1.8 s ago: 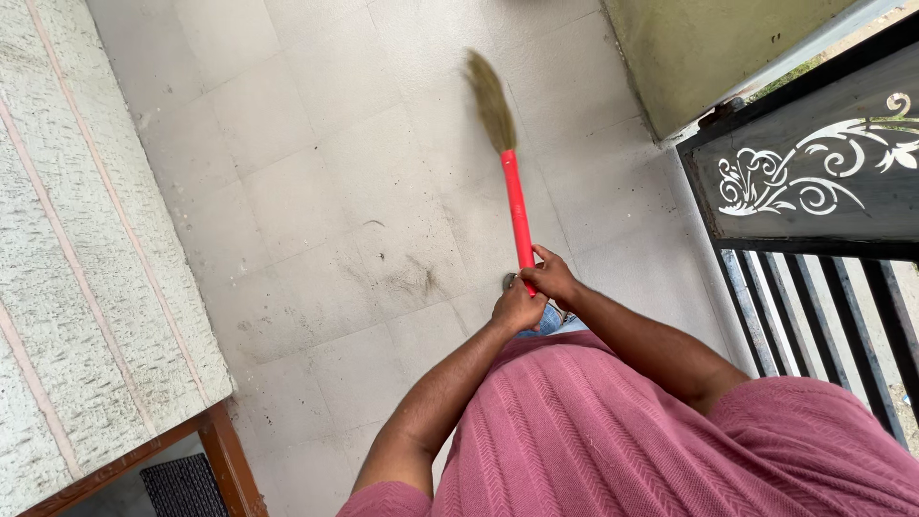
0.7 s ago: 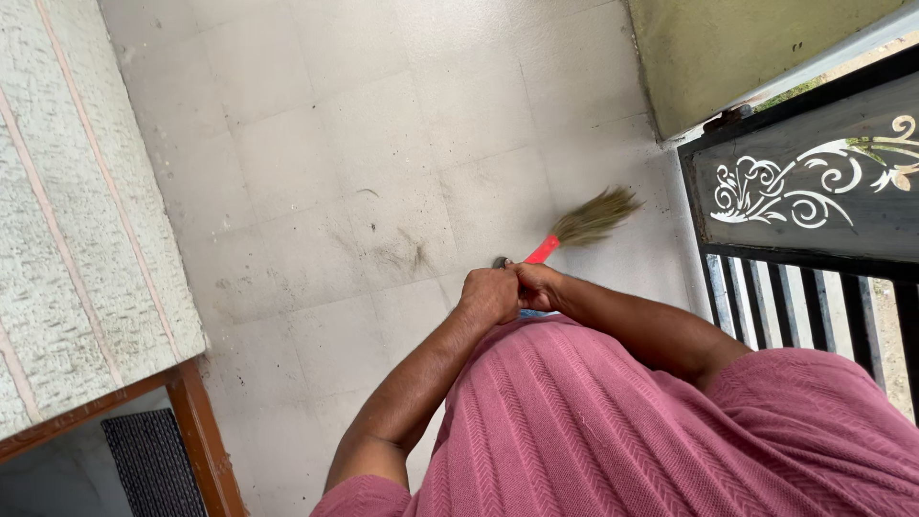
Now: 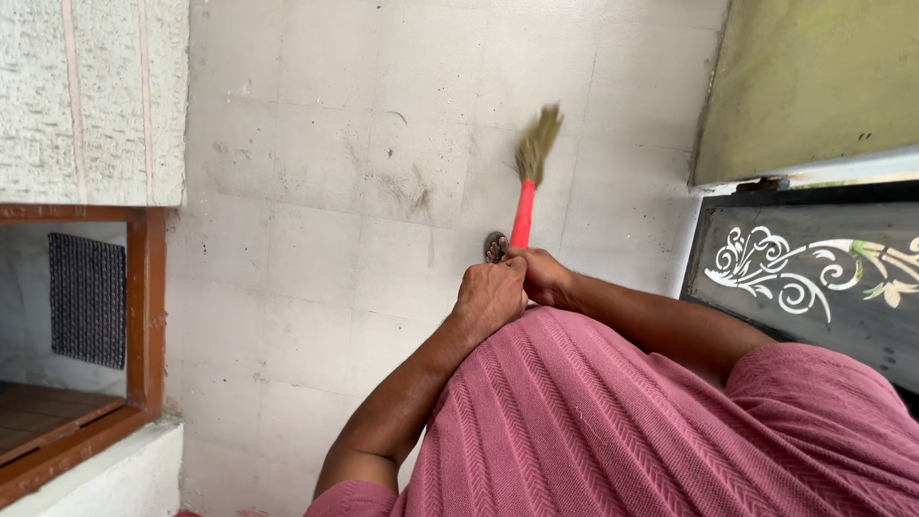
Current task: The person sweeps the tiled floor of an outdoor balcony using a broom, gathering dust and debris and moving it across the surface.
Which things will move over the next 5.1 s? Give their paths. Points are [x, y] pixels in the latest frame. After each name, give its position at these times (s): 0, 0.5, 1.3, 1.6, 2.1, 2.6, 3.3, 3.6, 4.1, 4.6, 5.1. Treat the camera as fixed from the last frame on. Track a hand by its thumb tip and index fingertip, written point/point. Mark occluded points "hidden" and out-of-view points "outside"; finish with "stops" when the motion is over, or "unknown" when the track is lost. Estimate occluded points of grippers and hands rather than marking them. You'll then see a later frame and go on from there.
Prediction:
grass broom with red handle: [527, 191] [493, 231] [503, 355] [538, 388] [520, 347] [581, 244] [633, 239] [578, 198] [655, 254] [563, 172] [612, 261]
left hand: [513, 286]/[507, 268] [517, 301]/[496, 282] [640, 389]/[646, 390] [630, 384]/[639, 394] [673, 356]/[683, 363] [719, 260]/[723, 269] [760, 249]/[751, 256] [736, 247]/[743, 246] [772, 238]/[778, 241] [717, 237]/[723, 233] [711, 246]/[724, 239]
right hand: [506, 250]/[500, 260] [488, 273]/[488, 281] [595, 400]/[569, 360] [597, 400]/[593, 389] [627, 370]/[605, 347] [659, 264]/[637, 247] [716, 240]/[693, 229] [691, 249]/[661, 214] [724, 239]/[712, 238] [670, 229]/[650, 195] [681, 253]/[676, 253]

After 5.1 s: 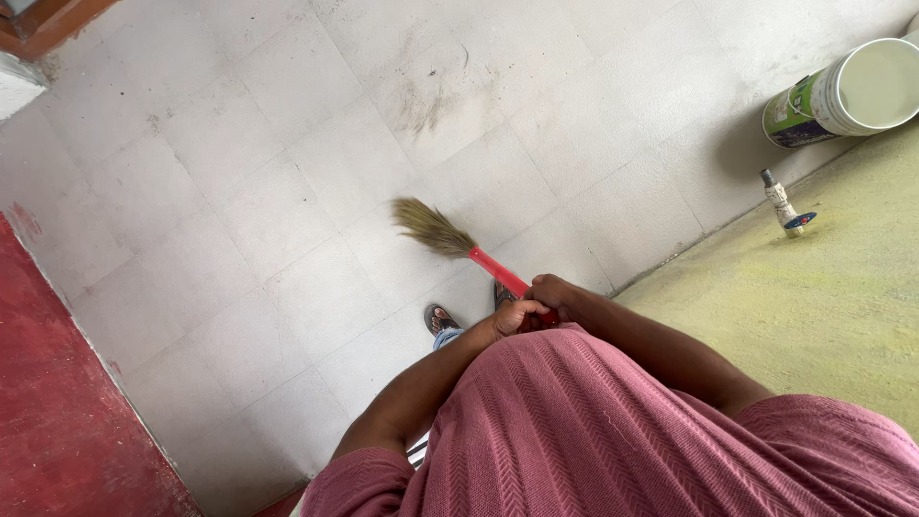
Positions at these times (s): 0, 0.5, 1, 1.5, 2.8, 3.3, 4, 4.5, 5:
grass broom with red handle: [482, 258] [536, 156] [463, 166] [343, 261] [291, 186] [354, 43] [320, 112] [334, 32] [379, 89]
left hand: [547, 306]/[559, 311] [563, 277]/[579, 286] [511, 284]/[521, 290] [440, 292]/[451, 296] [367, 202]/[374, 208] [399, 129]/[411, 136] [368, 154]/[374, 162] [376, 146]/[380, 152] [422, 145]/[426, 160]
right hand: [528, 296]/[526, 298] [555, 254]/[564, 238] [484, 277]/[482, 244] [416, 306]/[407, 276] [342, 209]/[352, 197] [377, 131]/[396, 107] [344, 152]/[358, 160] [352, 137]/[374, 113] [406, 142]/[411, 154]

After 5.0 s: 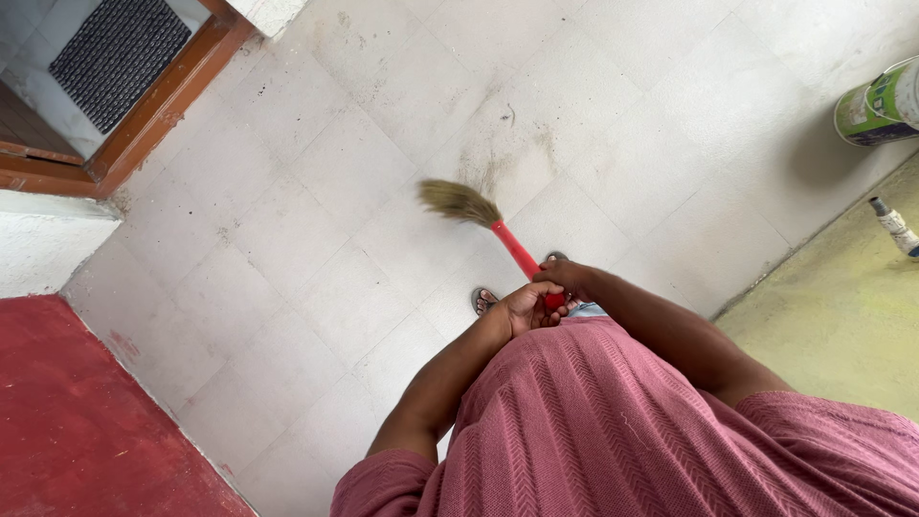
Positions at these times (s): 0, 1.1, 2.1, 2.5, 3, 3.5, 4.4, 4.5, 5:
grass broom with red handle: [501, 231] [548, 227] [610, 196] [573, 147] [518, 244] [487, 143] [403, 160] [376, 197] [418, 201]
left hand: [563, 287]/[568, 300] [615, 276]/[623, 288] [672, 277]/[665, 284] [638, 284]/[645, 287] [601, 302]/[606, 309] [557, 281]/[557, 282] [498, 278]/[501, 280] [490, 277]/[497, 282] [480, 251]/[484, 255]
right hand: [536, 277]/[537, 282] [574, 272]/[572, 270] [640, 260]/[639, 247] [611, 268]/[611, 228] [563, 298]/[558, 277] [518, 262]/[530, 219] [453, 267]/[459, 223] [449, 278]/[445, 238] [458, 256]/[464, 231]

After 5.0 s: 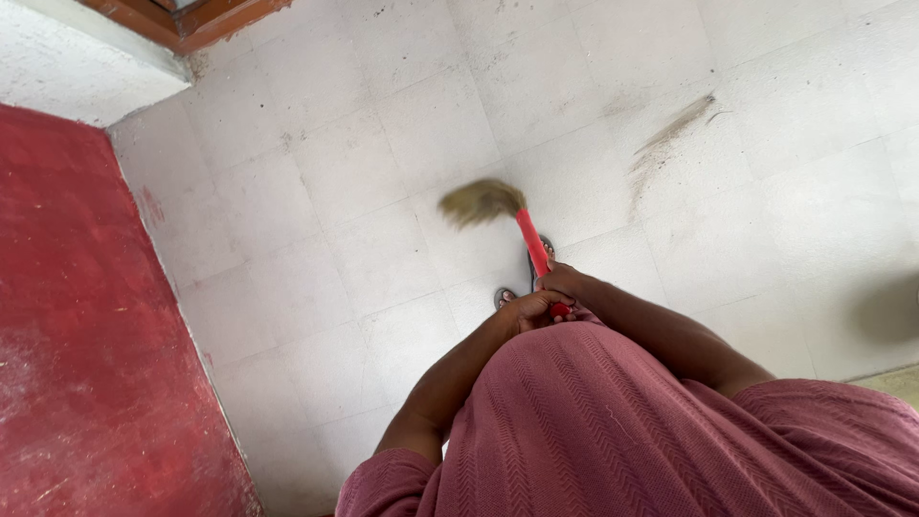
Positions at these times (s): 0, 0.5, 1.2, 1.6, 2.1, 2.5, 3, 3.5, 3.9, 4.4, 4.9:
grass broom with red handle: [524, 220] [475, 125] [478, 33] [398, 111] outside [394, 18] outside outside outside outside outside
left hand: [571, 301]/[573, 304] [571, 227]/[574, 230] [491, 174]/[491, 177] [458, 176]/[456, 182] [454, 122]/[454, 125] [447, 90]/[451, 97] [457, 33]/[456, 48] [411, 38]/[412, 46] outside [450, 10]/[442, 13] [500, 37]/[488, 39]
right hand: [539, 288]/[550, 262] [526, 222]/[527, 184] [467, 148]/[492, 121] [423, 171]/[434, 159] [429, 95]/[447, 77] [418, 76]/[422, 81] [438, 12]/outside [381, 32]/[390, 37] outside outside [478, 1]/outside

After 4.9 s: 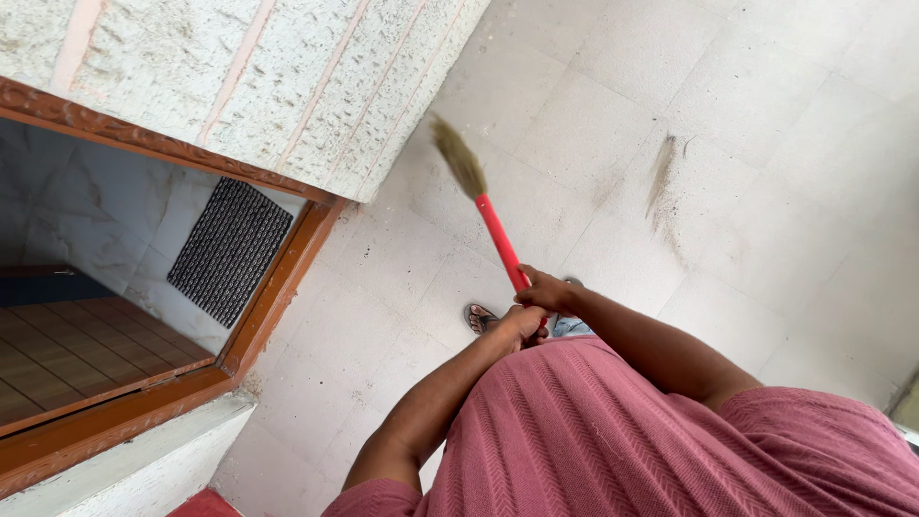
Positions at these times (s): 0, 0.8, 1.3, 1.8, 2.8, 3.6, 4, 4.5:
grass broom with red handle: [485, 208] [598, 196] [614, 268] [566, 250] [318, 462] outside outside outside
left hand: [552, 311]/[545, 320] [641, 330]/[632, 336] [651, 367]/[645, 373] [586, 393]/[584, 395] [400, 481]/[405, 484] outside outside outside
right hand: [517, 299]/[518, 266] [609, 310]/[616, 273] [615, 341]/[619, 333] [560, 374]/[579, 326] [382, 497]/[376, 453] outside outside outside

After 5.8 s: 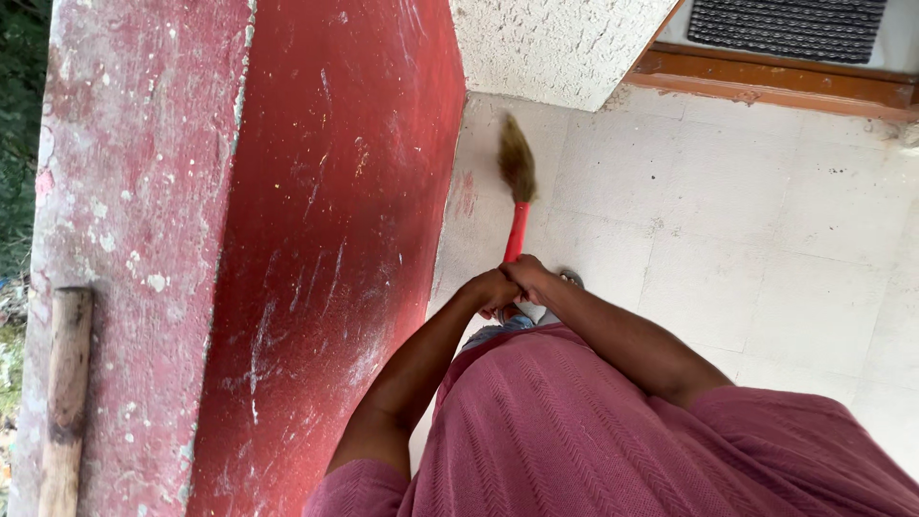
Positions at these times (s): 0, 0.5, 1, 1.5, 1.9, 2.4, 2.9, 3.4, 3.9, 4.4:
grass broom with red handle: [520, 211] [493, 185] [507, 148] [571, 168] [614, 170] [626, 138] [644, 162] [648, 141] [661, 151] [659, 109]
left hand: [526, 296]/[515, 300] [506, 267]/[490, 260] [521, 265]/[495, 249] [601, 246]/[579, 237] [589, 246]/[577, 259] [570, 218]/[557, 202] [583, 232]/[562, 220] [613, 225]/[581, 204] [616, 212]/[580, 206] [605, 183]/[578, 189]
right hand: [500, 267]/[502, 272] [481, 238]/[481, 244] [488, 233]/[505, 221] [577, 214]/[577, 239] [569, 219]/[578, 214] [574, 182]/[574, 187] [569, 202]/[576, 210] [594, 186]/[592, 190] [593, 185]/[588, 198] [585, 158]/[586, 169]

